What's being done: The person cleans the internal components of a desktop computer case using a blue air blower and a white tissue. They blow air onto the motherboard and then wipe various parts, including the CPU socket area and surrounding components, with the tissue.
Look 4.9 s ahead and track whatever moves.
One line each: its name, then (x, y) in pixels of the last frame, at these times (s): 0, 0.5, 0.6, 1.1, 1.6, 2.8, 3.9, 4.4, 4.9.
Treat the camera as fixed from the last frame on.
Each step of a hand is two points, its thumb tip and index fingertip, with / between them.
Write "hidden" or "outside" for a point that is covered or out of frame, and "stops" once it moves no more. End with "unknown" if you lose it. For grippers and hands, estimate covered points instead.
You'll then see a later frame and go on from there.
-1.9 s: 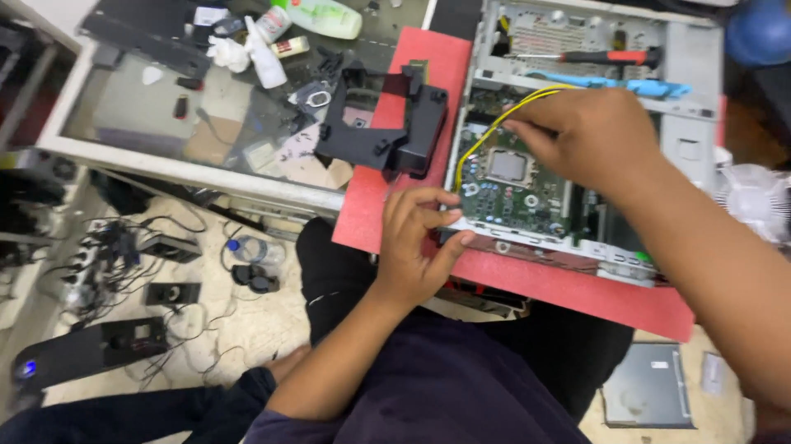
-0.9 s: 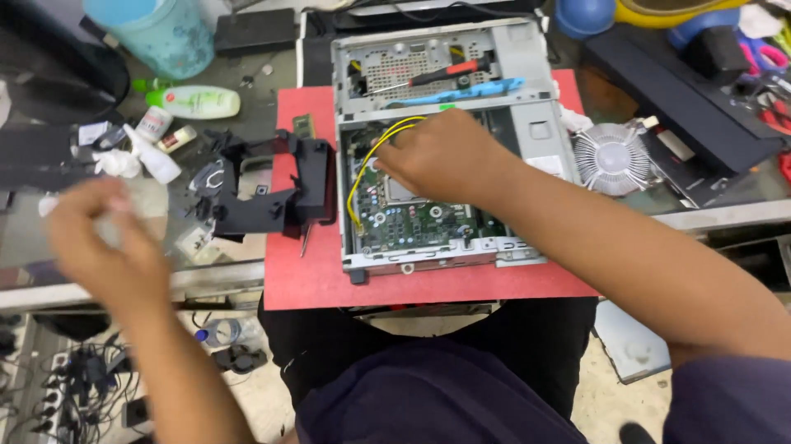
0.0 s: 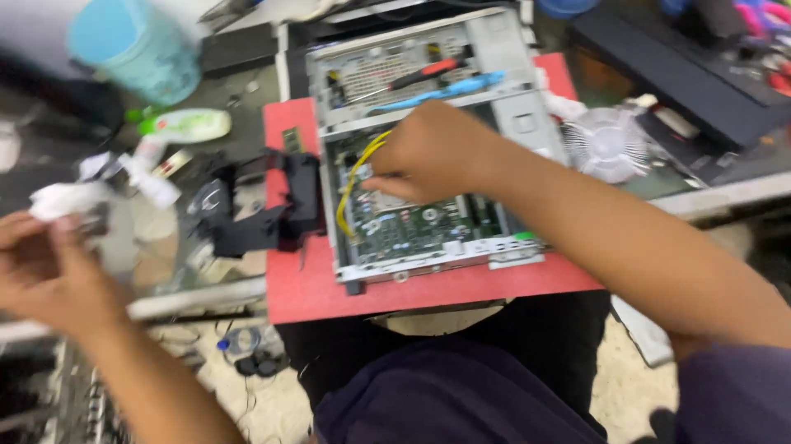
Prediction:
small crumpled white tissue: (68, 201) (347, 236) (366, 238) (472, 175) (434, 176) (418, 159) (384, 167) (421, 173) (412, 168)
yellow and black power cable: (360, 164) (299, 230) (299, 230) (299, 230) (319, 163) (335, 135) (339, 138) (348, 131) (353, 126)
left hand: (63, 216)/(44, 228) (330, 251)/(318, 245) (338, 247)/(324, 243) (388, 215)/(354, 178) (371, 197)/(351, 168) (332, 195)/(362, 152) (322, 185)/(337, 147) (337, 170)/(341, 156) (342, 173)/(341, 158)
right hand: (369, 181)/(414, 179) (363, 273)/(353, 217) (386, 239)/(375, 210) (471, 171)/(467, 160) (448, 166)/(428, 167) (442, 155)/(431, 164) (384, 164)/(360, 151) (416, 179)/(386, 178) (409, 178)/(383, 183)

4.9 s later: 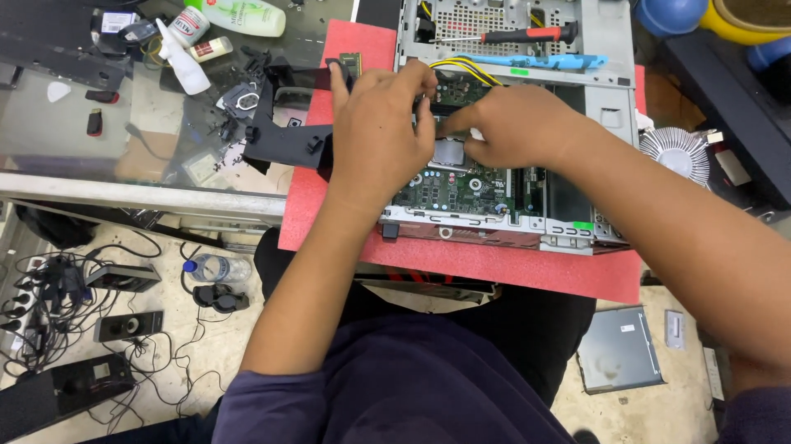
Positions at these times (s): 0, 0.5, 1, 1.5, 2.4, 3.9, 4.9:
yellow and black power cable: (455, 62) (463, 65) (460, 62) (456, 60) (459, 62) (431, 89) (431, 89)
left hand: (420, 110)/(428, 93) (415, 113)/(445, 89) (402, 132)/(440, 92) (405, 134)/(443, 98) (406, 131)/(446, 97) (462, 157)/(476, 136) (389, 223)/(413, 166)
right hand: (474, 142)/(439, 141) (476, 144)/(448, 135) (488, 114)/(461, 102) (500, 126)/(478, 117) (500, 146)/(489, 145) (482, 130)/(487, 129) (469, 139)/(479, 138)

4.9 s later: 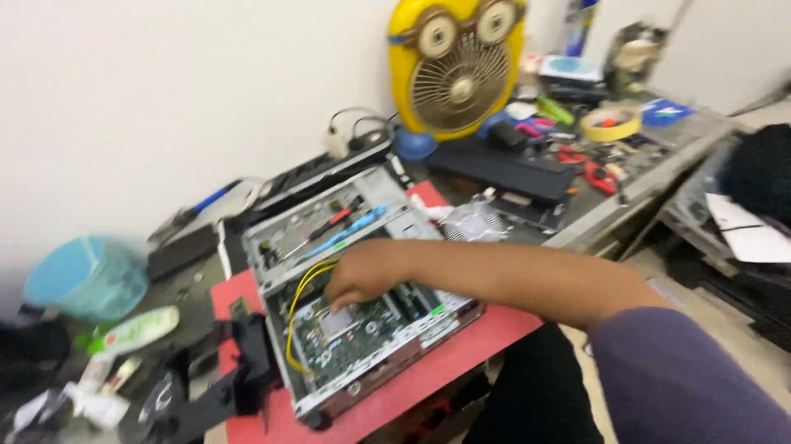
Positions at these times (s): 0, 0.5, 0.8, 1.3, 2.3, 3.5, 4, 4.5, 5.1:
small crumpled white tissue: hidden (349, 283) (348, 277) (358, 287) (377, 304) (334, 287) hidden hidden hidden
yellow and black power cable: (298, 294) (316, 258) (316, 256) (322, 257) (315, 254) (319, 260) (316, 262) (314, 263) (305, 264)
left hand: (271, 432)/(276, 372) (322, 300)/(318, 281) (305, 294)/(303, 269) (301, 295)/(300, 268) (297, 300)/(291, 280) (268, 321)/(274, 279) (269, 320)/(277, 280) (271, 322)/(278, 280) (264, 324)/(273, 280)
right hand: (330, 311)/(341, 302) (336, 304)/(340, 293) (355, 289)/(316, 266) (357, 285)/(350, 289) (381, 296)/(385, 307) (339, 283)/(330, 283) (356, 277)/(340, 292) (358, 276)/(336, 291) (371, 269)/(361, 284)

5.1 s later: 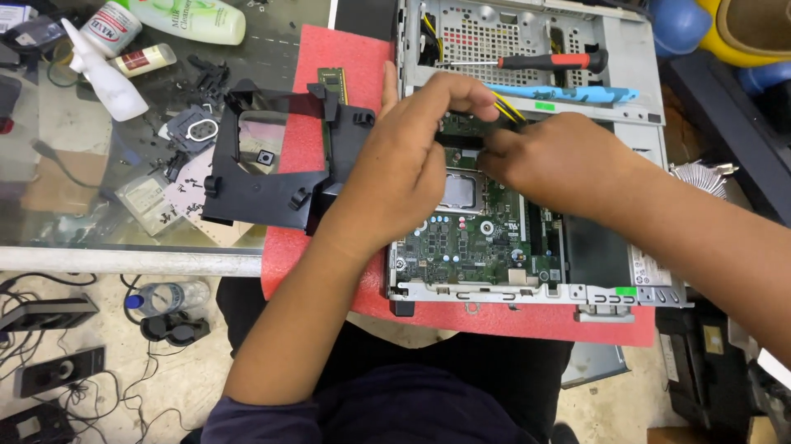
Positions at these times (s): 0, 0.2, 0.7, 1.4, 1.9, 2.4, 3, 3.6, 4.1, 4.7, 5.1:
small crumpled white tissue: hidden (473, 124) (472, 135) (470, 150) (531, 139) (514, 133) (515, 137) (554, 325) (512, 440) (418, 425) (306, 428)
yellow and black power cable: (504, 106) (496, 101) (490, 100) (487, 96) (494, 97) (437, 135) (441, 141) (479, 179) stops
left hand: (416, 157)/(488, 107) (423, 155)/(479, 95) (425, 149)/(483, 97) (429, 153)/(483, 98) (497, 146)/(500, 129) (497, 157)/(492, 124) (492, 148)/(483, 136) (532, 338)/(523, 299) outside outside/(398, 401) outside/(290, 414)
right hand: (530, 161)/(506, 171) (481, 147)/(463, 151) (464, 164)/(455, 171) (510, 157)/(477, 154) (535, 136)/(528, 138) (537, 124)/(518, 137) (531, 128)/(509, 135) (561, 329)/(562, 317) (531, 439)/(531, 439) outside outside

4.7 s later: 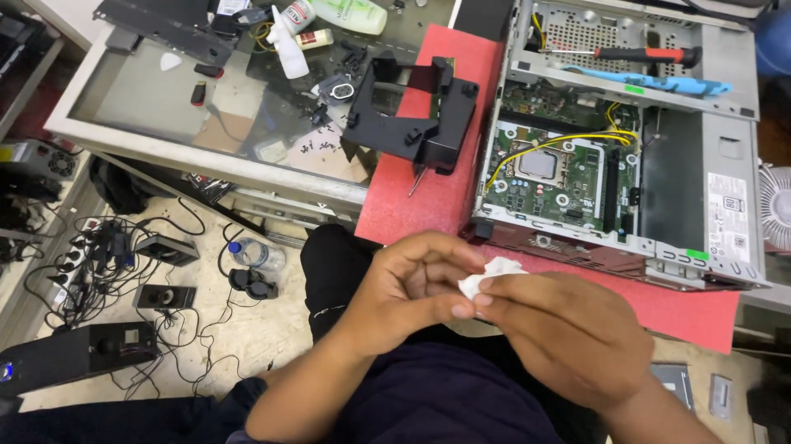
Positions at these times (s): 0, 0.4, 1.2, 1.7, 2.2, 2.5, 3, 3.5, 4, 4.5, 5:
small crumpled white tissue: (489, 279) (408, 269) (244, 94) (223, 86) stops
stained crumpled white tissue: hidden hidden hidden (762, 160) (762, 160) (762, 160) (777, 123) outside (753, 154) outside (596, 159)
yellow and black power cable: (554, 141) (554, 141) (554, 141) (554, 141) (554, 141) (554, 141) (554, 141) (554, 141) (567, 144) (580, 147) (554, 84)
left hand: (471, 310)/(474, 264) (389, 301)/(387, 267) (249, 114)/(228, 102) (251, 94)/(219, 82) (281, 107)/(269, 86) (279, 107)/(266, 84) (316, 153)/(290, 117) (720, 239)/(672, 99) (723, 197)/(717, 125) (579, 170)/(590, 157) (527, 167)/(546, 115)
right hand: (496, 309)/(482, 304) (398, 306)/(386, 297) (401, 296)/(378, 275) (513, 350)/(497, 337) (609, 402)/(599, 383) outside (781, 128)/(790, 131) outside (763, 167)/(748, 140) outside (628, 165)/(612, 158)

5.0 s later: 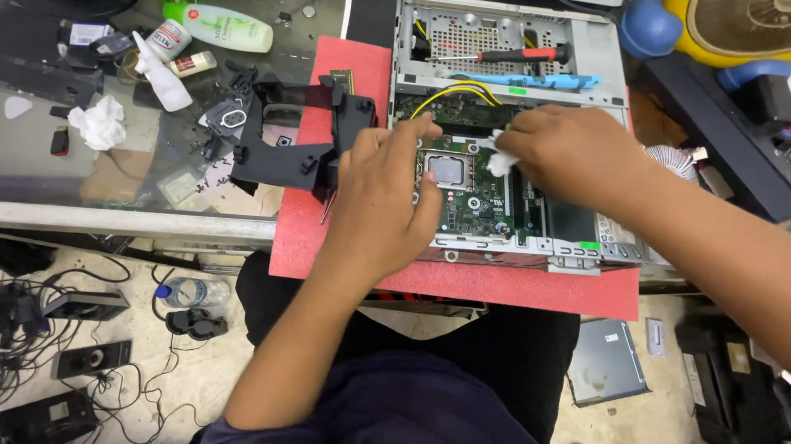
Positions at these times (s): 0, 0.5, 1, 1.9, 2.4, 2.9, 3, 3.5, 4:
stained crumpled white tissue: (502, 157) (487, 159) (477, 150) (476, 149) (517, 125) (607, 182) (595, 179) hidden hidden
left hand: (427, 183)/(436, 130) (419, 179)/(432, 140) (433, 173)/(434, 147) (423, 184)/(437, 147) (416, 191)/(436, 146) (423, 185)/(447, 142) (422, 186)/(444, 144) (471, 178)/(449, 113) (438, 186)/(455, 120)
right hand: (532, 159)/(517, 153) (518, 159)/(482, 153) (511, 151)/(473, 144) (515, 155)/(474, 153) (539, 145)/(512, 138) (643, 175)/(601, 173) (616, 166)/(585, 173) (527, 167)/(508, 168) (550, 137)/(530, 129)

